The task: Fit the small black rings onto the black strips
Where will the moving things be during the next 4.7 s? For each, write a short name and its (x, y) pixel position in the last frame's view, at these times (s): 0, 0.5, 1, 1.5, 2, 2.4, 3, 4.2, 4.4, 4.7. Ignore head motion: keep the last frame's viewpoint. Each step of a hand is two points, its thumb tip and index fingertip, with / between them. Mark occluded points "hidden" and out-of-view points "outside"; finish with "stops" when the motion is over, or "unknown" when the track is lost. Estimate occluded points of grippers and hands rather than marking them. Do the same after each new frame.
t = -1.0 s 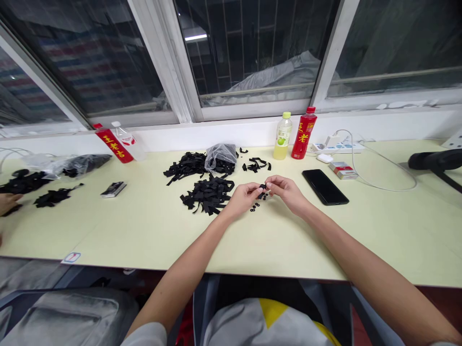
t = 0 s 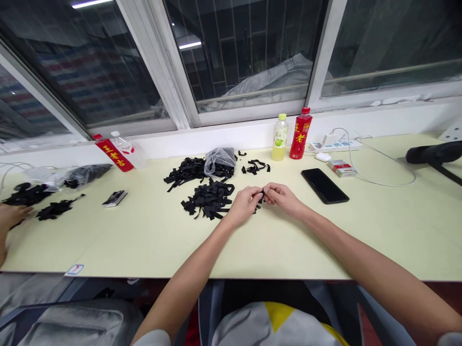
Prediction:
black fabric strip: (262, 193) (261, 190) (257, 192) (259, 192) (257, 191) (256, 193) (267, 191) (254, 195) (243, 191) hidden
left hand: (265, 194)/(267, 199) (266, 190)/(266, 197) (264, 192)/(265, 198) (263, 191)/(263, 201) (261, 190)/(264, 199) (260, 193)/(263, 201) (261, 189)/(263, 195) (263, 194)/(263, 198) (247, 191)/(250, 194) (227, 186)/(229, 177)
right hand: (257, 190)/(263, 196) (257, 189)/(264, 195) (261, 191)/(265, 195) (261, 192)/(264, 196) (260, 192)/(263, 196) (257, 193)/(264, 198) (265, 181)/(262, 191) (257, 191)/(261, 196) (265, 189)/(262, 191) (266, 179)/(265, 176)

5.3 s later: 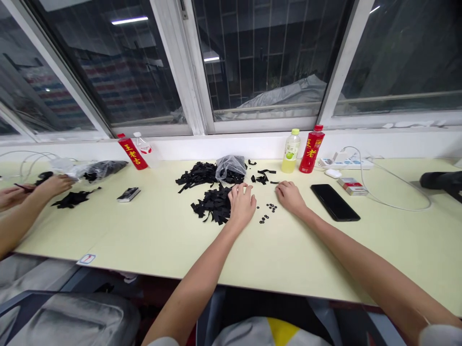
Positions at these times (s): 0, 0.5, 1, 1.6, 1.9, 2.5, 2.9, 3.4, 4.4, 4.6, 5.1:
black fabric strip: (274, 183) (285, 194) (272, 196) (278, 191) (276, 190) (277, 190) (277, 190) (273, 196) (275, 199) (277, 196) (276, 195)
small black ring: hidden hidden hidden hidden (268, 205) (260, 204) (260, 204) (258, 200) (267, 201) (268, 200) (271, 199)
left hand: (250, 196)/(254, 189) (252, 195)/(255, 188) (264, 196)/(266, 199) (263, 201)/(267, 202) (265, 204)/(267, 207) (260, 204)/(257, 207) (259, 204)/(257, 207) (257, 195)/(257, 200) (278, 201)/(271, 207) stops
right hand: (278, 188)/(274, 191) (287, 195)/(285, 196) (270, 195)/(277, 198) (272, 192)/(275, 194) (272, 190)/(275, 193) (274, 191)/(276, 192) (274, 191)/(276, 192) (266, 197)/(270, 199) (263, 202)/(271, 202) (265, 201)/(271, 202) (268, 194)/(275, 201)

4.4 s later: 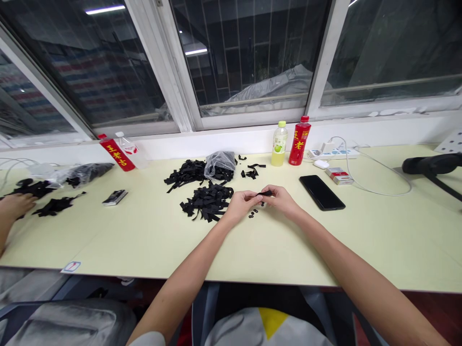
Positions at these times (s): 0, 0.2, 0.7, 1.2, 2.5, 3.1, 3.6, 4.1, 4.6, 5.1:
black fabric strip: (264, 194) (266, 191) (265, 189) (251, 188) (257, 194) (258, 195) (256, 196) (255, 197) (263, 196) (258, 200)
left hand: (267, 196)/(262, 202) (266, 195)/(259, 203) (265, 195)/(259, 204) (256, 186)/(255, 192) (258, 196)/(257, 202) (263, 192)/(259, 201) (260, 189)/(256, 202) (255, 190)/(255, 203) (261, 189)/(261, 199) (256, 191)/(257, 199)
right hand: (252, 198)/(261, 197) (253, 197)/(261, 197) (256, 190)/(265, 195) (258, 196)/(259, 199) (256, 194)/(260, 196) (252, 196)/(260, 197) (249, 197)/(252, 195) (249, 197)/(253, 197) (257, 192)/(259, 191) (255, 196)/(260, 197)

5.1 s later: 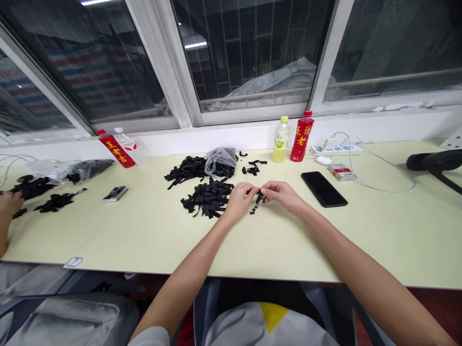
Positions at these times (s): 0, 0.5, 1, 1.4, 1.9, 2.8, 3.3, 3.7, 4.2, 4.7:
black fabric strip: hidden hidden (256, 168) (256, 172) (259, 183) (276, 181) (273, 184) (274, 184) (264, 193) (268, 194)
small black ring: hidden hidden hidden hidden hidden hidden (262, 197) (258, 199) (251, 193) (259, 195)
left hand: (257, 187)/(258, 195) (263, 188)/(261, 198) (226, 184)/(226, 178) (235, 187)/(237, 179) (240, 187)/(241, 180) (248, 191)/(253, 191) (260, 198)/(261, 199) (258, 200)/(255, 202) (250, 188)/(250, 194) (269, 190)/(262, 203)
right hand: (256, 192)/(261, 194) (253, 190)/(262, 197) (263, 181)/(258, 186) (261, 177)/(254, 178) (264, 182)/(260, 181) (267, 179)/(277, 184) (265, 185)/(270, 181) (265, 185)/(268, 184) (259, 197)/(260, 195) (257, 198)/(263, 199)

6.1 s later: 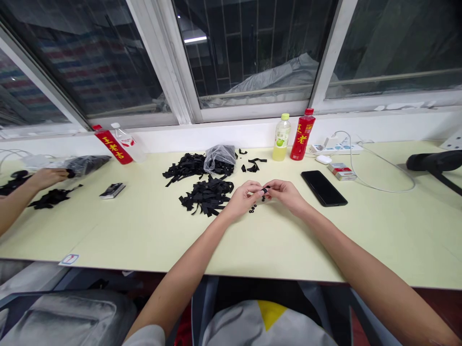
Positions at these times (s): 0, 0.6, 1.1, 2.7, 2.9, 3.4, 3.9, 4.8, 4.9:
black fabric strip: (265, 190) (249, 183) (251, 187) (261, 193) (260, 194) (258, 195) (257, 196) (264, 192) (272, 197)
small black ring: (264, 190) (250, 183) (253, 187) (260, 192) hidden hidden hidden hidden hidden
left hand: (269, 191)/(267, 199) (251, 181)/(251, 188) (252, 188)/(254, 193) (263, 195)/(260, 201) (264, 193)/(260, 200) (263, 187)/(260, 198) (264, 189)/(259, 201) (268, 192)/(264, 196) (269, 195)/(266, 199)
right hand: (258, 192)/(263, 190) (258, 198)/(257, 199) (255, 206)/(254, 209) (257, 194)/(261, 192) (254, 195)/(261, 194) (253, 195)/(249, 195) (252, 196)/(252, 198) (262, 184)/(263, 190) (261, 186)/(263, 189)

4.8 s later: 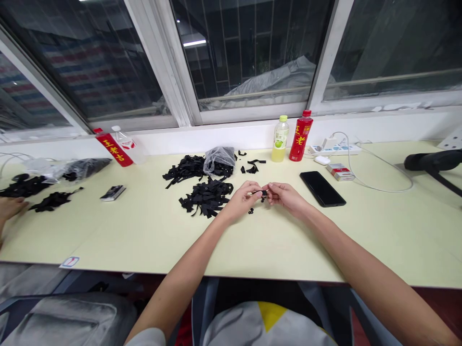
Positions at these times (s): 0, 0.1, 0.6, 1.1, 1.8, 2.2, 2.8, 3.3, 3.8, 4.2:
black fabric strip: hidden hidden hidden (243, 170) (242, 169) (247, 170) (258, 191) (259, 193) (261, 184) (267, 181)
left hand: (267, 193)/(263, 197) (268, 196)/(265, 200) (265, 192)/(260, 204) (265, 192)/(260, 204) (242, 179)/(247, 177) (241, 178)/(246, 181) (250, 187)/(255, 192) (253, 185)/(252, 193) (252, 188)/(255, 189) (264, 200)/(259, 202)
right hand: (261, 185)/(262, 191) (260, 187)/(263, 191) (254, 195)/(262, 194) (256, 194)/(261, 197) (267, 190)/(265, 192) (264, 186)/(265, 189) (254, 191)/(256, 194) (255, 191)/(263, 195) (260, 187)/(267, 189) (263, 182)/(270, 186)

